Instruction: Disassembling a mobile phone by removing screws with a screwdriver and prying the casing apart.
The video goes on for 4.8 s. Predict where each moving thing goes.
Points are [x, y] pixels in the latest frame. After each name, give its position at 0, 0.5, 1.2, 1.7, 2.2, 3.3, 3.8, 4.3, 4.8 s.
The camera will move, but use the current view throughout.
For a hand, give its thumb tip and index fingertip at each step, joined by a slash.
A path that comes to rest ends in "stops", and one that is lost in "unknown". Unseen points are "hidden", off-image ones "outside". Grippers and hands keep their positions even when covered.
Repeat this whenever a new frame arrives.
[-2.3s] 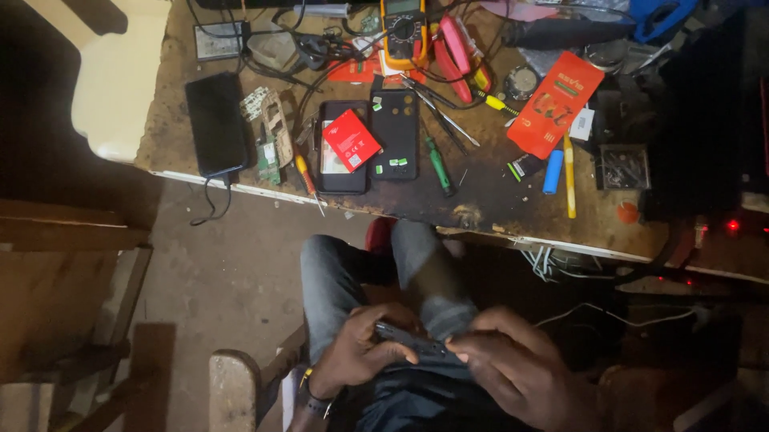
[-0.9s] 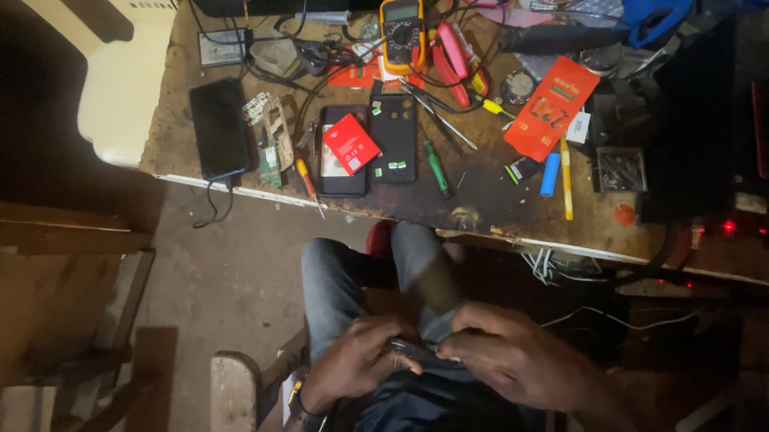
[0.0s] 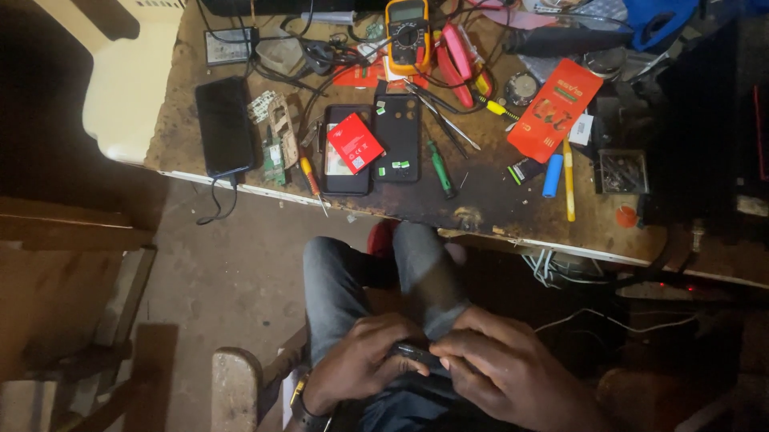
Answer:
black smartphone: [425, 358] [429, 361] [425, 364] [425, 358] [422, 356] [419, 324] [376, 337] [387, 350] [387, 349]
left hand: [425, 366]/[424, 344] [429, 371]/[423, 354] [423, 367]/[423, 353] [425, 366]/[419, 359] [407, 364]/[414, 359] [361, 316]/[382, 308] [370, 332]/[378, 298] [383, 342]/[378, 293] [393, 338]/[370, 296]
right hand: [444, 358]/[433, 352] [449, 357]/[435, 355] [440, 364]/[429, 354] [446, 358]/[434, 360] [439, 348]/[429, 348] [477, 339]/[478, 326] [485, 400]/[476, 385] [466, 411]/[456, 399] [457, 406]/[448, 392]

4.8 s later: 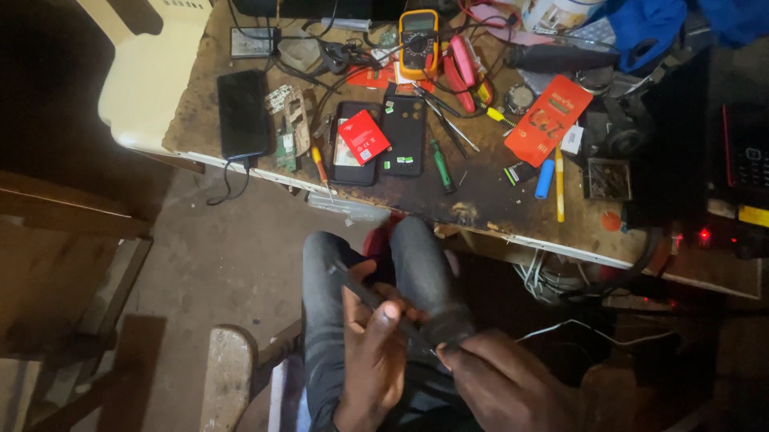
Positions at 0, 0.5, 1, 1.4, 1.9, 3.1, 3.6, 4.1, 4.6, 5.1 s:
black smartphone: [387, 312] [386, 307] [392, 311] [395, 311] [399, 309] [402, 308] [402, 306] [401, 306] [406, 312] [410, 315]
left hand: [393, 302]/[373, 268] [397, 302]/[372, 270] [399, 299]/[377, 270] [404, 299]/[381, 270] [400, 297]/[390, 268] [378, 293]/[397, 279] [384, 296]/[398, 281] [391, 299]/[398, 280] [390, 298]/[405, 285] [394, 301]/[410, 291]
right hand: [450, 364]/[443, 350] [448, 355]/[438, 349] [446, 354]/[432, 350] [449, 354]/[440, 350] [455, 354]/[445, 346] [428, 331]/[421, 317] [427, 324]/[420, 314] [429, 323]/[421, 317] [426, 326]/[419, 319] [430, 335]/[422, 324]

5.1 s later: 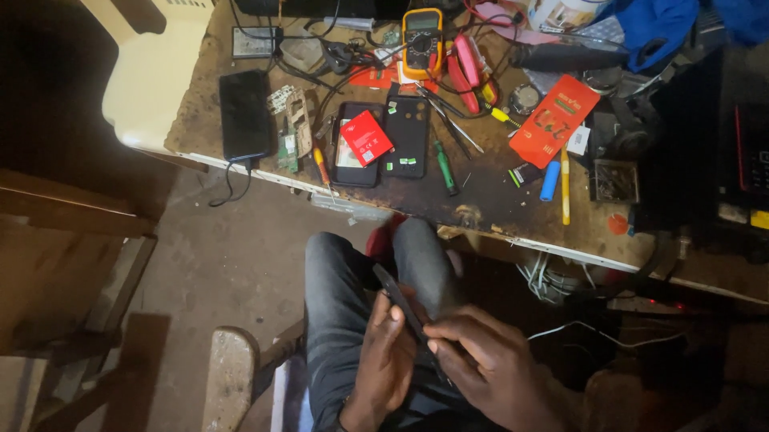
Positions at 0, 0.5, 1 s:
left hand: [398, 307]/[413, 296] [436, 333]/[400, 290] [436, 328]/[397, 286]

